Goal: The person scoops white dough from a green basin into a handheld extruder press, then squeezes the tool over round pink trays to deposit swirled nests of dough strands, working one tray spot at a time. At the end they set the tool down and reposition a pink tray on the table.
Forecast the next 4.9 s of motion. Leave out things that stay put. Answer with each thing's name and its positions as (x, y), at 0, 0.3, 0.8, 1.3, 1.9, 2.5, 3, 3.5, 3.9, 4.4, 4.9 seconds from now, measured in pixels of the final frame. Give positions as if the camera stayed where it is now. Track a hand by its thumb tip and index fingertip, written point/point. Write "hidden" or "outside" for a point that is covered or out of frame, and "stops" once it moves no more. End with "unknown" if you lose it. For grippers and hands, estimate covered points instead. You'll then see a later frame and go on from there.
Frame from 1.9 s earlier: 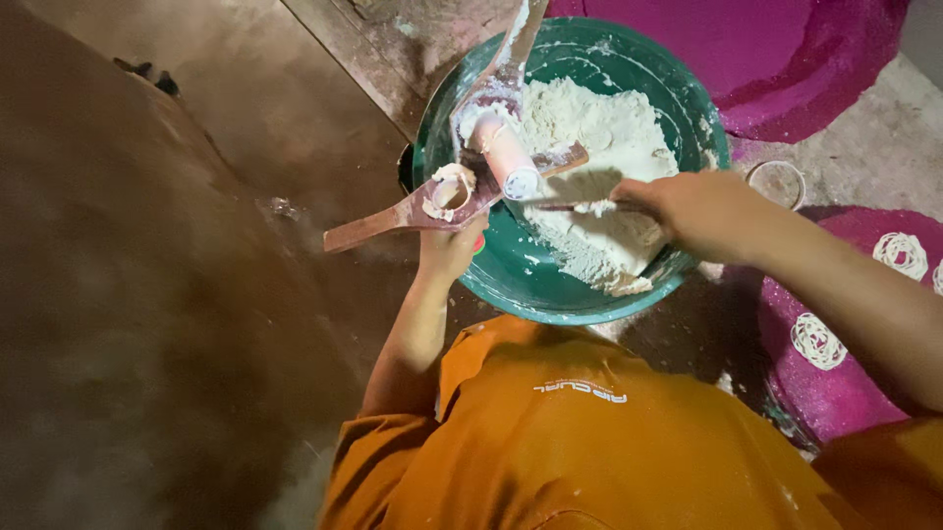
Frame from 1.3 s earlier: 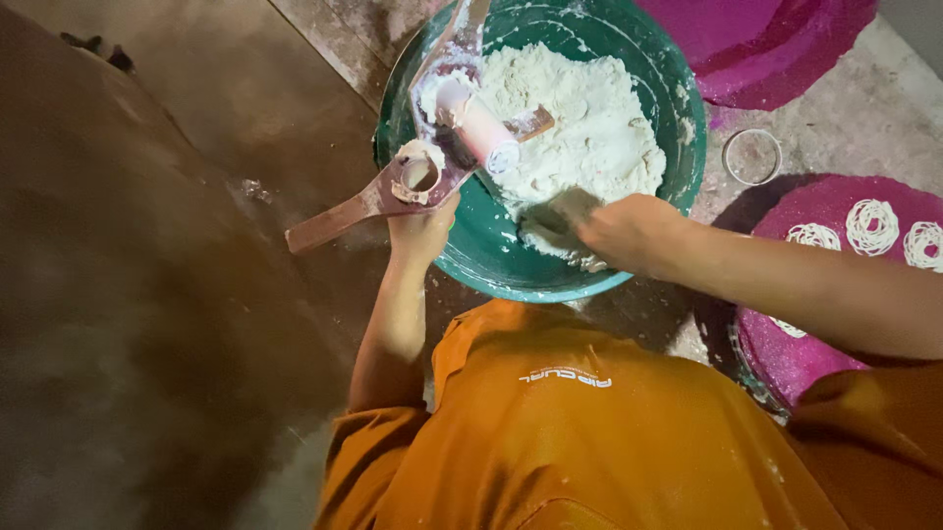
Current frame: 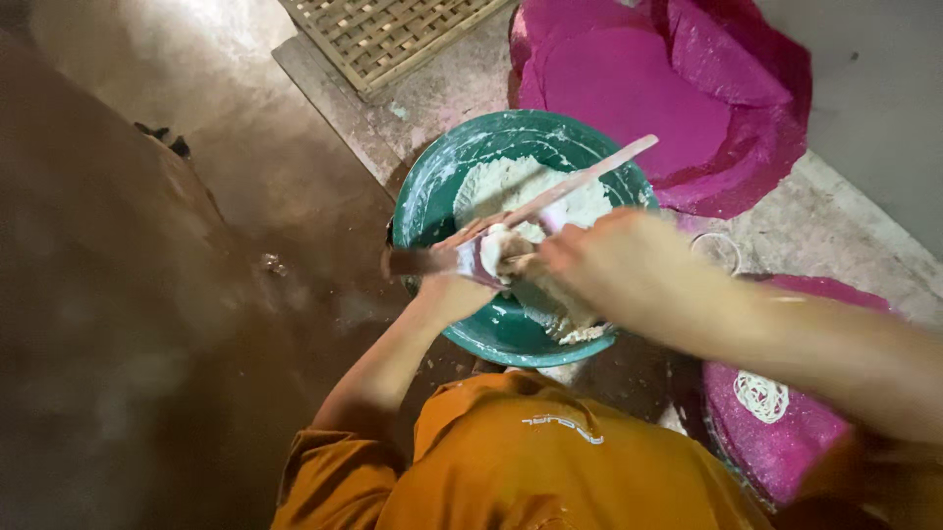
wooden dough extruder press: (494, 243) (478, 232) (463, 206) (482, 183) (519, 238) (509, 240) (484, 212) (468, 189) (514, 212) (690, 422) outside
flat wooden spatula: (519, 262) (537, 247) (528, 189) (536, 212) (540, 254) (545, 247) (491, 206) (510, 238) (564, 263) stops
left hand: (507, 266)/(512, 235) (500, 249)/(495, 211) (487, 223)/(475, 192) (509, 212)/(448, 136) (547, 268)/(538, 209) (531, 269)/(531, 220) (495, 230)/(471, 187) (488, 218)/(461, 167) (522, 274)/(536, 250) (669, 446)/(702, 408) (840, 503)/(875, 470)
right hand: (580, 276)/(575, 262) (628, 259)/(618, 246) (601, 243)/(584, 205) (572, 251)/(564, 217) (562, 276)/(577, 267) (609, 260)/(597, 247) (547, 253)/(529, 212) (554, 271)/(538, 239) (611, 238)/(637, 159) outside/(845, 501) outside

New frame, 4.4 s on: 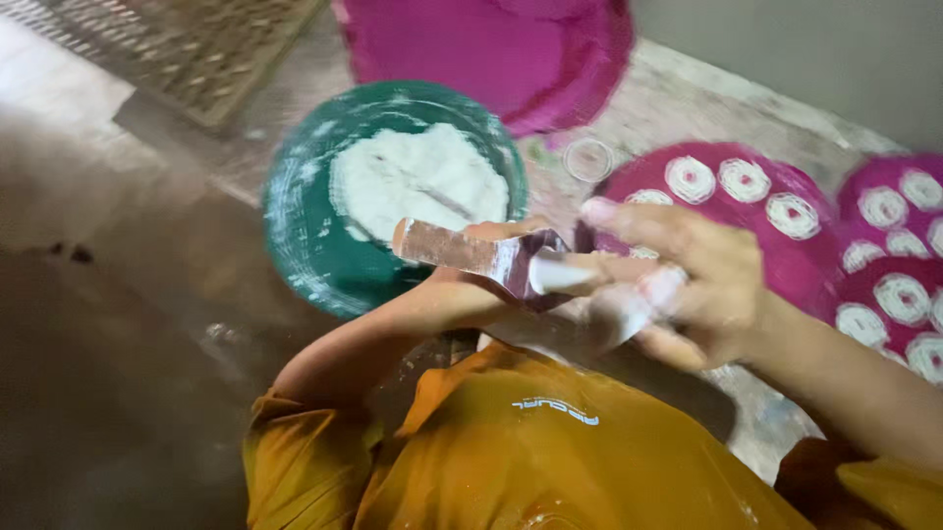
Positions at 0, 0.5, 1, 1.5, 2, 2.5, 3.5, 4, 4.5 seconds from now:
wooden dough extruder press: (545, 272) (779, 253) (812, 252) (770, 229) (776, 226) (780, 225) (812, 248) (818, 246) (833, 273)
left hand: (557, 308)/(574, 265) (715, 298)/(737, 262) (737, 152)/(766, 140) (696, 139)/(710, 136) (708, 130)/(719, 128) (697, 187)/(706, 212) (762, 139)/(775, 155) (761, 142)/(773, 156) (778, 208)/(784, 245)
right hand: (637, 313)/(625, 260) (908, 345)/(764, 308) (897, 304)/(807, 327) (827, 269)/(801, 328) (825, 270)/(808, 324) (825, 262)/(798, 300) (848, 291)/(819, 342) (861, 289)/(841, 348) (885, 319)/(850, 365)

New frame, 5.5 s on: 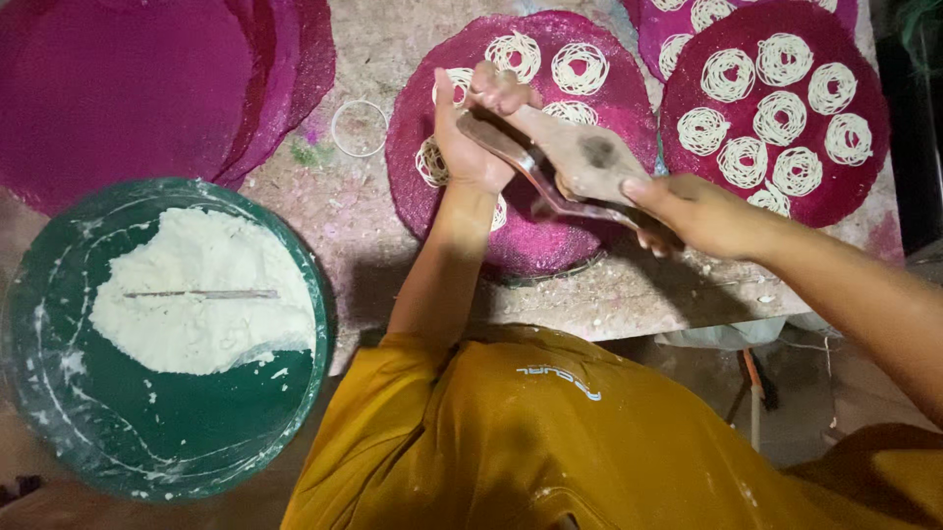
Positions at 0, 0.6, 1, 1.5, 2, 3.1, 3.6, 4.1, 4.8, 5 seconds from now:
wooden dough extruder press: (575, 162) (552, 149) (573, 131) (584, 114) (637, 188) (644, 147) (671, 116) (754, 157) (310, 518) (242, 472)
left hand: (429, 65)/(476, 92) (416, 59)/(456, 93) (445, 47)/(482, 65) (494, 128)/(505, 126) (497, 75)/(541, 113) (521, 72)/(575, 74) (561, 141)/(567, 124) (580, 170)/(607, 109) (316, 499)/(293, 491) (152, 484)/(166, 489)
right hand: (632, 185)/(648, 239) (602, 179)/(620, 203) (625, 160)/(633, 165) (627, 155)/(635, 175) (694, 201)/(700, 249) (695, 179)/(702, 197) (708, 162)/(704, 189) (775, 252)/(723, 236) (370, 474)/(381, 406) (329, 431)/(338, 386)

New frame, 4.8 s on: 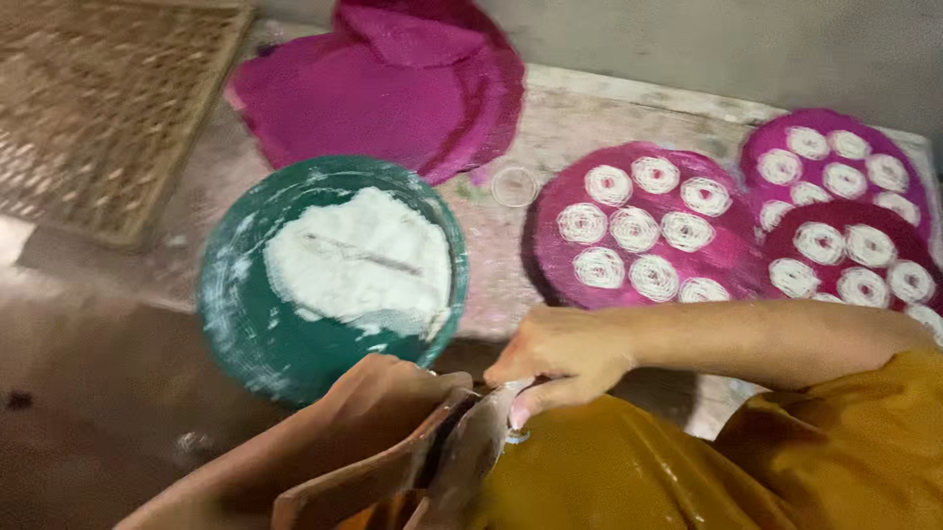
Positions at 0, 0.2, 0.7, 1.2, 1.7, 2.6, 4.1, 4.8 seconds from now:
wooden dough extruder press: (449, 449) (406, 390) (331, 273) (262, 302) (270, 303) (275, 266) (253, 258) (317, 260)
flat wooden spatula: (365, 255) (365, 255) (375, 233) (383, 213) (296, 221) (353, 207) (318, 283) (355, 263)
left hand: (465, 432)/(441, 421) (349, 366)/(343, 381) (341, 317)/(352, 309) (279, 345)/(287, 332) (277, 357)/(280, 328) (319, 273)/(231, 233) (277, 264)/(238, 239) (337, 277)/(309, 238)
right hand: (516, 428)/(527, 385) (491, 381)/(494, 357) (374, 188)/(345, 155) (413, 208)/(416, 204) (363, 208)/(326, 194) (380, 210)/(361, 186) (363, 286)/(337, 267) (385, 270)/(363, 255)

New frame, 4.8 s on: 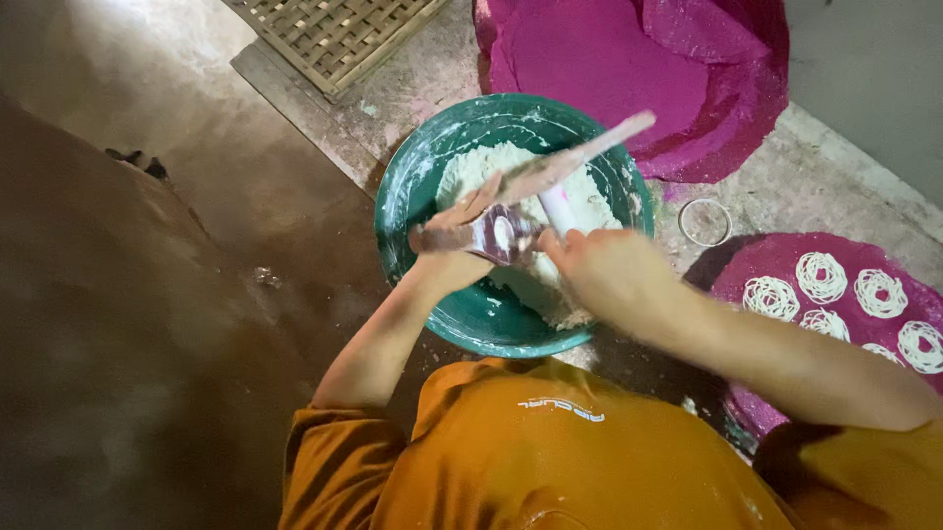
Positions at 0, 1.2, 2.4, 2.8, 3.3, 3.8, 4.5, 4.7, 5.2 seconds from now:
wooden dough extruder press: (508, 221) (463, 188) (675, 361) (752, 438) outside outside outside outside outside
flat wooden spatula: (542, 243) (521, 225) (521, 261) stops
left hand: (513, 244)/(517, 198) (481, 214)/(455, 158) (620, 391)/(645, 351) (753, 482)/(793, 441) outside outside outside outside (941, 382)/(933, 428)
right hand: (572, 268)/(556, 240) (559, 260)/(541, 230) (763, 351)/(794, 274) (790, 526)/(834, 511) outside outside outside outside outside

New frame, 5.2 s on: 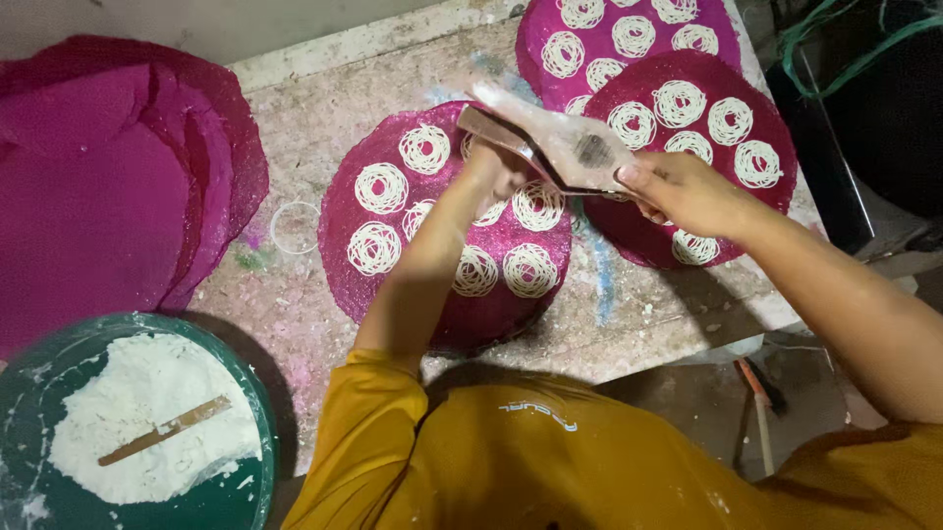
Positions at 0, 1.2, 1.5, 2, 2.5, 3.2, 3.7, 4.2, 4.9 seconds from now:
wooden dough extruder press: (567, 152) (528, 256) (215, 230) (205, 267) (213, 272) stops
round pink mesh tray: (446, 228) (446, 228) (446, 228) (446, 228) (445, 218) (461, 214) (718, 249) (709, 237) (709, 237)
left hand: (498, 112)/(536, 139) (397, 312)/(371, 286) (386, 334)/(377, 302) (361, 295)/(352, 270) (371, 271)/(351, 268) (349, 236)/(346, 215) (613, 187)/(592, 179) (434, 220)/(435, 207) (358, 332)/(349, 315)
right hand: (619, 170)/(639, 205) (543, 324)/(570, 274) (253, 285)/(262, 228) (262, 296)/(246, 253) (522, 124)/(523, 111) (589, 148)/(592, 141) (854, 230)/(855, 233) (720, 176)/(729, 157) (125, 182)/(115, 140)

